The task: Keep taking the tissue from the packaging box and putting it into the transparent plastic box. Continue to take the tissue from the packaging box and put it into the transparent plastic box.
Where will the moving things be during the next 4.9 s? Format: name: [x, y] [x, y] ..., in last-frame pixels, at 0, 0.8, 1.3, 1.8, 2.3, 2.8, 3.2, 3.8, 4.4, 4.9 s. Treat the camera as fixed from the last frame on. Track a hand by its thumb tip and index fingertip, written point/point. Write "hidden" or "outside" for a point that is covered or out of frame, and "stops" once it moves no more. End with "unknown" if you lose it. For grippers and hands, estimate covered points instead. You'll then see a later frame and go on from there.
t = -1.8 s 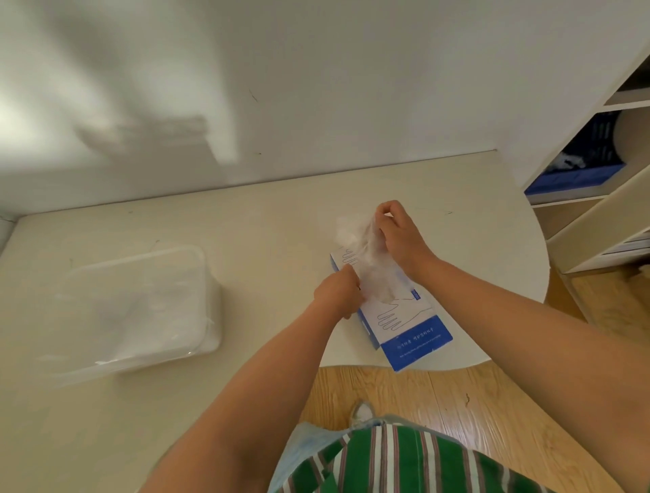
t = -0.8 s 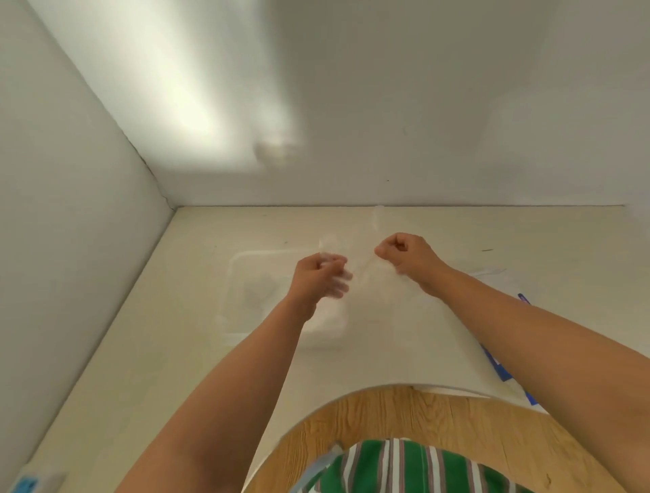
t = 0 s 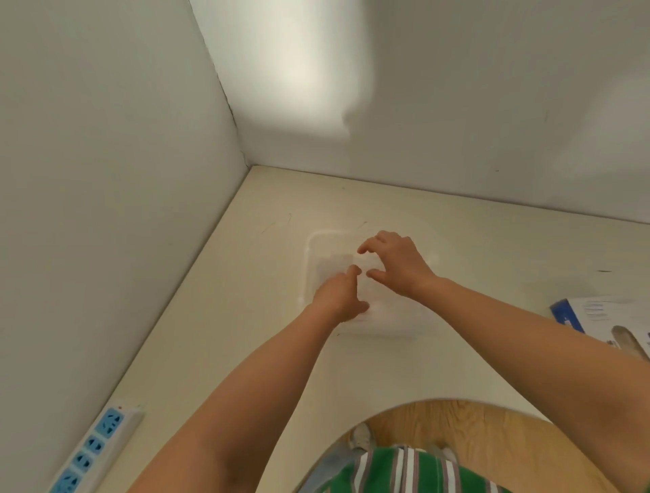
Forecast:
blue and white packaging box: [614, 330] [614, 330] [614, 330] [614, 330] outside outside outside [632, 378] stops
thin translucent tissue sheet: [371, 290] [389, 309] hidden hidden hidden hidden hidden hidden hidden hidden
thin translucent tissue sheet: hidden hidden hidden hidden hidden hidden [635, 352] [606, 289] [507, 272] [415, 287]
left hand: [367, 303]/[356, 270] [384, 327]/[369, 286] [395, 271]/[394, 275] [563, 305]/[561, 301] [616, 366]/[600, 338] [618, 361]/[602, 326] [612, 369]/[604, 328] [557, 266]/[581, 275] [502, 258]/[519, 252] [401, 251]/[384, 247]
right hand: [367, 271]/[362, 254] [388, 325]/[394, 283] [417, 279]/[405, 272] [590, 303]/[573, 305] [622, 348]/[618, 346] [625, 362]/[618, 347] [642, 323]/[640, 327] [647, 282]/outside [540, 236]/[530, 243] [426, 258]/[430, 257]

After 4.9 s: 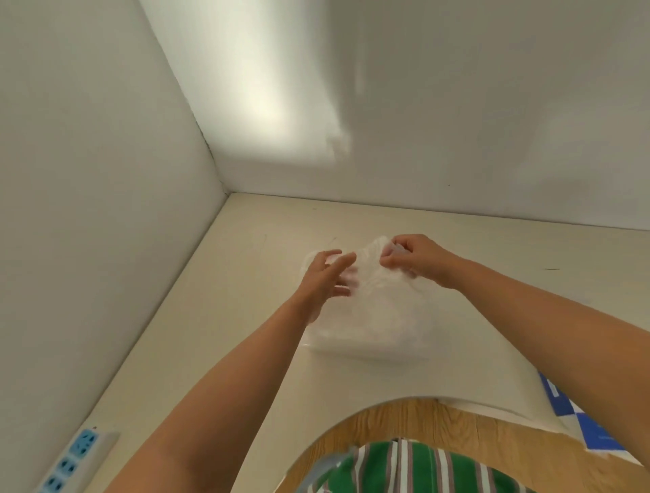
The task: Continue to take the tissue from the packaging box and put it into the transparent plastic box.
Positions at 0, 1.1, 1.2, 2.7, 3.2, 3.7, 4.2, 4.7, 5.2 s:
blue and white packaging box: [579, 386] [579, 386] [579, 386] [584, 375] [587, 378] [582, 358] stops
thin translucent tissue sheet: [374, 290] [360, 309] [358, 311] hidden hidden hidden hidden hidden hidden
thin translucent tissue sheet: hidden hidden hidden hidden [593, 330] [586, 312] [500, 289] [389, 290] [351, 299]
left hand: [356, 256]/[345, 256] [347, 315]/[344, 293] [348, 324]/[340, 294] [556, 345]/[547, 333] [553, 347]/[546, 335] [534, 278]/[558, 298] [485, 267]/[493, 260] [374, 270]/[372, 274] [325, 293]/[321, 282]
right hand: [381, 263]/[385, 262] [356, 327]/[348, 291] [356, 330]/[350, 288] [581, 355]/[576, 354] [600, 289]/[596, 293] [615, 274]/[612, 276] [515, 261]/[509, 279] [400, 272]/[401, 257] [354, 308]/[352, 280]

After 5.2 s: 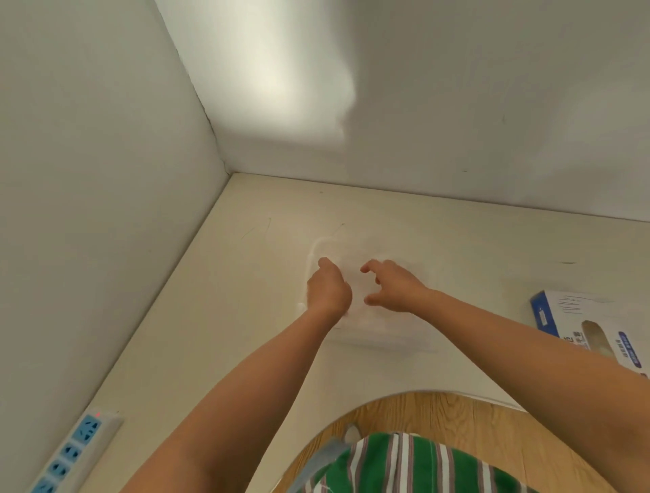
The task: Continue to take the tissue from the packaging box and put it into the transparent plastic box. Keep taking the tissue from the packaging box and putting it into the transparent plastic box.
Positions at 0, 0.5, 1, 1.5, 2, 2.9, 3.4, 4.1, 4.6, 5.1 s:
blue and white packaging box: [594, 335] [594, 335] [594, 335] [594, 335] [594, 335] [607, 373] [612, 376] [607, 359] stops
thin translucent tissue sheet: [361, 290] [370, 303] [370, 304] hidden hidden hidden hidden hidden hidden hidden
thin translucent tissue sheet: hidden hidden hidden hidden hidden [590, 355] [614, 334] [618, 315] [536, 287] [430, 272]
left hand: [334, 283]/[329, 271] [359, 297]/[352, 276] [366, 327]/[355, 277] [358, 280]/[357, 286] [550, 298]/[544, 298] [577, 359]/[565, 331] [577, 360]/[562, 331] [567, 310]/[556, 319] [525, 267]/[523, 274] [419, 273]/[427, 261]
right hand: [363, 299]/[361, 270] [368, 315]/[359, 288] [363, 323]/[370, 276] [384, 281]/[379, 280] [564, 293]/[556, 295] [589, 332]/[579, 332] [622, 297]/[618, 301] outside [544, 273]/[545, 261] [461, 249]/[469, 257]

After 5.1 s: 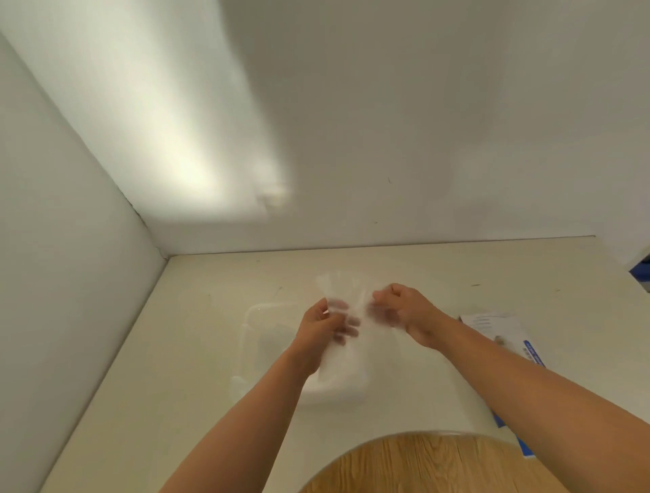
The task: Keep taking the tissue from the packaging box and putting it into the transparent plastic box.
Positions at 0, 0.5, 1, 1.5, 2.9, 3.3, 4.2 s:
blue and white packaging box: [511, 361] [511, 361] [511, 361] [511, 361] [511, 361] [522, 381] [523, 383]
thin translucent tissue sheet: [350, 320] [310, 344] [309, 346] [315, 355] hidden hidden hidden
thin translucent tissue sheet: hidden hidden hidden hidden hidden [513, 358] [516, 341]
left hand: [342, 323]/[346, 311] [298, 308]/[299, 319] [270, 341]/[270, 320] [285, 355]/[300, 338] [384, 308]/[381, 308] [490, 354]/[486, 338] [495, 382]/[485, 344]
right hand: [372, 295]/[380, 300] [325, 310]/[313, 309] [311, 307]/[309, 284] [315, 367]/[301, 335] [390, 295]/[381, 299] [517, 344]/[510, 347] [521, 316]/[521, 322]

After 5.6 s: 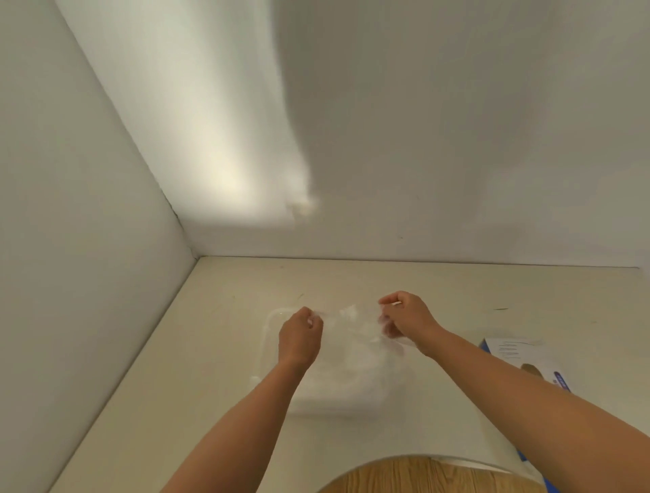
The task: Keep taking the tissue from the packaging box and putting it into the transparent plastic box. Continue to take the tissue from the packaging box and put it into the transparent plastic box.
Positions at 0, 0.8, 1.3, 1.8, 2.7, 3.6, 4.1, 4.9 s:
blue and white packaging box: [531, 381] [531, 381] [531, 381] [531, 381] [561, 419] [560, 427] [548, 405] [548, 405]
thin translucent tissue sheet: [353, 344] [327, 368] [331, 369] hidden hidden hidden hidden hidden
thin translucent tissue sheet: hidden hidden hidden hidden hidden [542, 348] [527, 343] [398, 356]
left hand: [311, 315]/[315, 327] [312, 333]/[314, 320] [329, 368]/[314, 349] [323, 326]/[325, 333] [533, 402]/[520, 368] [527, 405]/[505, 379] [509, 337]/[502, 344] [355, 307]/[362, 324]
right hand: [385, 308]/[381, 305] [326, 374]/[318, 354] [336, 371]/[335, 344] [342, 322]/[342, 330] [538, 401]/[530, 384] [572, 324]/[564, 329] [530, 355]/[511, 355] [398, 335]/[394, 342]

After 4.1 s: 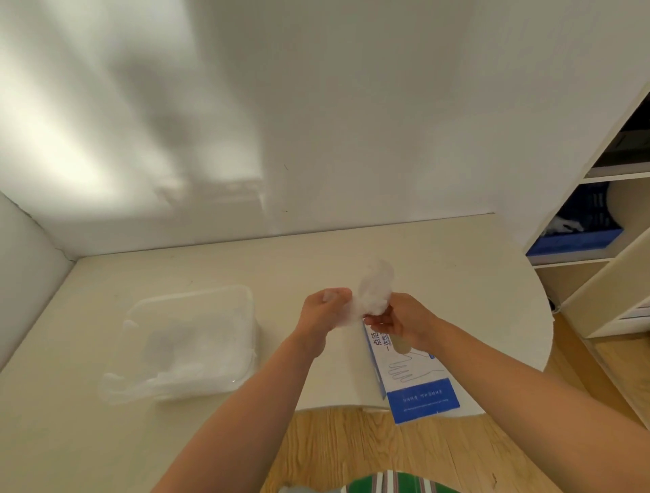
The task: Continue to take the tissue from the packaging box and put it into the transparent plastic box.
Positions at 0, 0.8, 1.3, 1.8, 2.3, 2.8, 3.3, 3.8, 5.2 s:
blue and white packaging box: [408, 361] [408, 361] [408, 361] [408, 361] [408, 361] [408, 361] [408, 361] [408, 361] [349, 353]
transparent plastic box: [185, 344] [185, 344] [185, 344] [185, 344] [185, 344] [185, 344] [185, 344] [185, 344] [237, 344]
thin translucent tissue sheet: [371, 293] [255, 325] [203, 337] [191, 342] [186, 344] [207, 344] [209, 350] [212, 354] hidden
left hand: [353, 290]/[352, 297] [206, 285]/[223, 301] [181, 314]/[175, 322] [164, 310]/[170, 315] [169, 315]/[176, 317] [196, 363]/[195, 348] [205, 377]/[197, 337] [205, 382]/[201, 329] [318, 333]/[300, 337]
right hand: [375, 303]/[359, 306] [254, 305]/[252, 313] [218, 311]/[223, 313] [207, 337]/[196, 337] [180, 339]/[173, 329] [198, 372]/[203, 327] [212, 376]/[215, 332] [219, 374]/[221, 334] [331, 351]/[331, 327]

